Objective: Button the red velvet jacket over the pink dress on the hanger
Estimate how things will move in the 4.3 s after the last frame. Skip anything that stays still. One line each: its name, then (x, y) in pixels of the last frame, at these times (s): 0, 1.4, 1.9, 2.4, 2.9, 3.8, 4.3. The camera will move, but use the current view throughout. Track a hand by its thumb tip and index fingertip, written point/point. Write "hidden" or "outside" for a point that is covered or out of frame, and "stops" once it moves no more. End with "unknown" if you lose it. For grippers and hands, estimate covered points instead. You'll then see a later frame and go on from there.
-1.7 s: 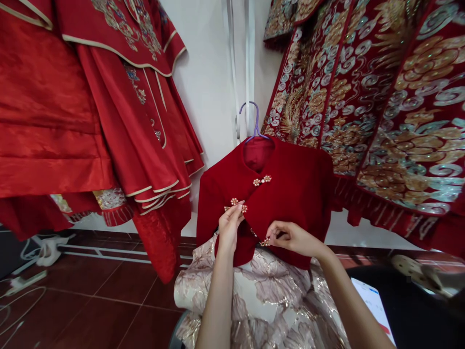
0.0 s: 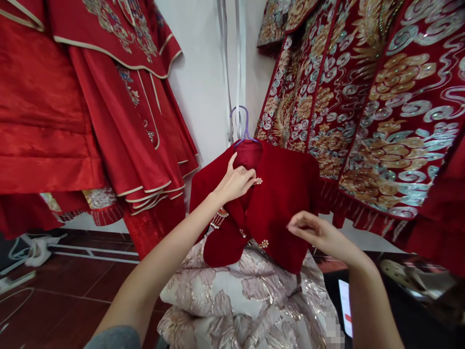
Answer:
red velvet jacket: (258, 204) (235, 185) (202, 225) stops
pink brocade dress: (243, 296) (243, 296) (247, 263) stops
left hand: (259, 181)/(256, 182) (217, 169)/(218, 173) (218, 168)/(203, 174) (198, 174)/(201, 173) (214, 189)/(215, 192) (220, 180)/(222, 187) unknown
right hand: (291, 228)/(291, 227) (285, 148)/(296, 153) (282, 155)/(294, 158) (311, 159)/(308, 168) (310, 201)/(303, 201) (321, 171)/(328, 152) (292, 161)/(292, 165)

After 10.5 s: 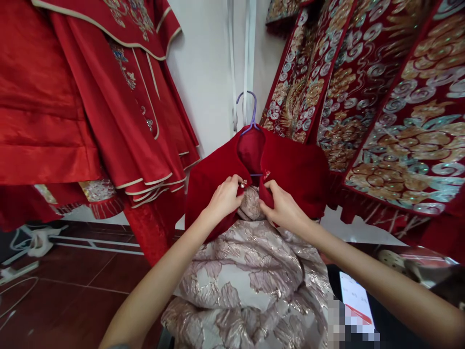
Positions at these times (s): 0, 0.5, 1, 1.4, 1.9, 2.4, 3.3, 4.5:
red velvet jacket: (265, 174) (264, 169) (264, 179) (261, 177) (263, 177) (265, 176) (263, 192) (264, 194)
left hand: (241, 193)/(244, 184) (245, 194)/(243, 185) (222, 155)/(220, 161) (221, 153)/(219, 163) (222, 154)/(221, 164) (222, 154)/(221, 163) (254, 200)/(241, 181) (257, 182)/(252, 177)
right hand: (261, 199)/(257, 191) (306, 201)/(305, 193) (309, 154)/(317, 146) (317, 183)/(331, 168) (331, 209)/(337, 197) unknown

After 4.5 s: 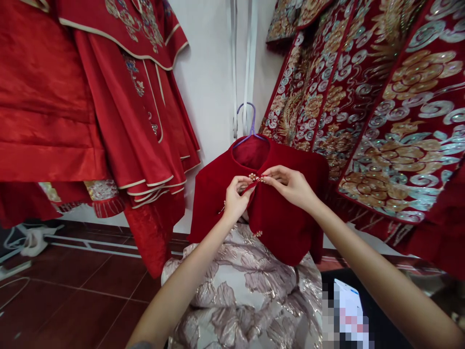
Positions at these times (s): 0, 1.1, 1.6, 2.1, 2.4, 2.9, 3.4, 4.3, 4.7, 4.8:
left hand: (255, 187)/(250, 182) (260, 184)/(258, 182) (260, 186)/(260, 185) (261, 186)/(263, 184) (243, 194)/(248, 195) (249, 214)/(252, 207) (229, 207)/(225, 203) (230, 210)/(224, 203) stops
right hand: (265, 179)/(264, 177) (264, 179)/(261, 175) (262, 181)/(266, 173) (263, 182)/(266, 172) (266, 217)/(271, 206) (287, 217)/(281, 216) (274, 217)/(276, 221) (264, 210)/(256, 206) (250, 212)/(253, 205) (249, 213)/(252, 204)

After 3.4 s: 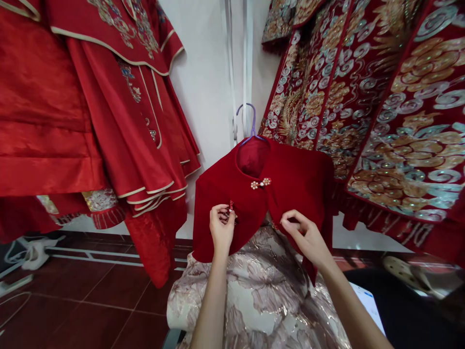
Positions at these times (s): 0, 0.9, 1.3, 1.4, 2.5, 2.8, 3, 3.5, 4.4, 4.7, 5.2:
left hand: (233, 211)/(228, 208) (234, 214)/(227, 208) (236, 215)/(230, 208) (236, 214)/(231, 208) (238, 208)/(237, 204) (237, 209)/(238, 205) (235, 212)/(233, 203) (217, 228)/(223, 224) (252, 248)/(249, 245) (249, 244)/(249, 242) (234, 226)/(233, 225)
right hand: (281, 221)/(283, 225) (270, 214)/(261, 209) (255, 217)/(258, 209) (254, 217)/(256, 207) (244, 206)/(240, 201) (243, 206)/(240, 203) (244, 208)/(240, 203) (264, 228)/(264, 225) (254, 240)/(258, 239) (253, 238)/(256, 238) (270, 226)/(268, 225)

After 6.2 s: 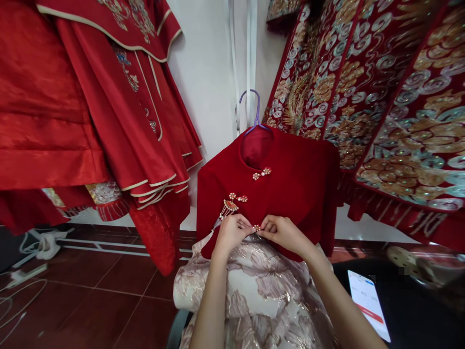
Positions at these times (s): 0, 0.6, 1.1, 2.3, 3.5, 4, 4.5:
red velvet jacket: (266, 194) (267, 195) (266, 195) (269, 195) (263, 166) (235, 199) (220, 216)
pink brocade dress: (254, 291) (254, 291) (254, 291) (254, 291) (254, 291) (264, 262) (261, 261)
left hand: (258, 229)/(252, 228) (238, 201)/(239, 199) (239, 198)/(240, 197) (266, 174)/(264, 174) (220, 170)/(217, 176) (226, 156)/(210, 167) (219, 160)/(207, 160)
right hand: (259, 233)/(262, 232) (267, 233)/(273, 236) (266, 235)/(272, 236) (328, 236)/(316, 230) (296, 147)/(301, 153) (312, 139)/(305, 160) (310, 136)/(312, 154)

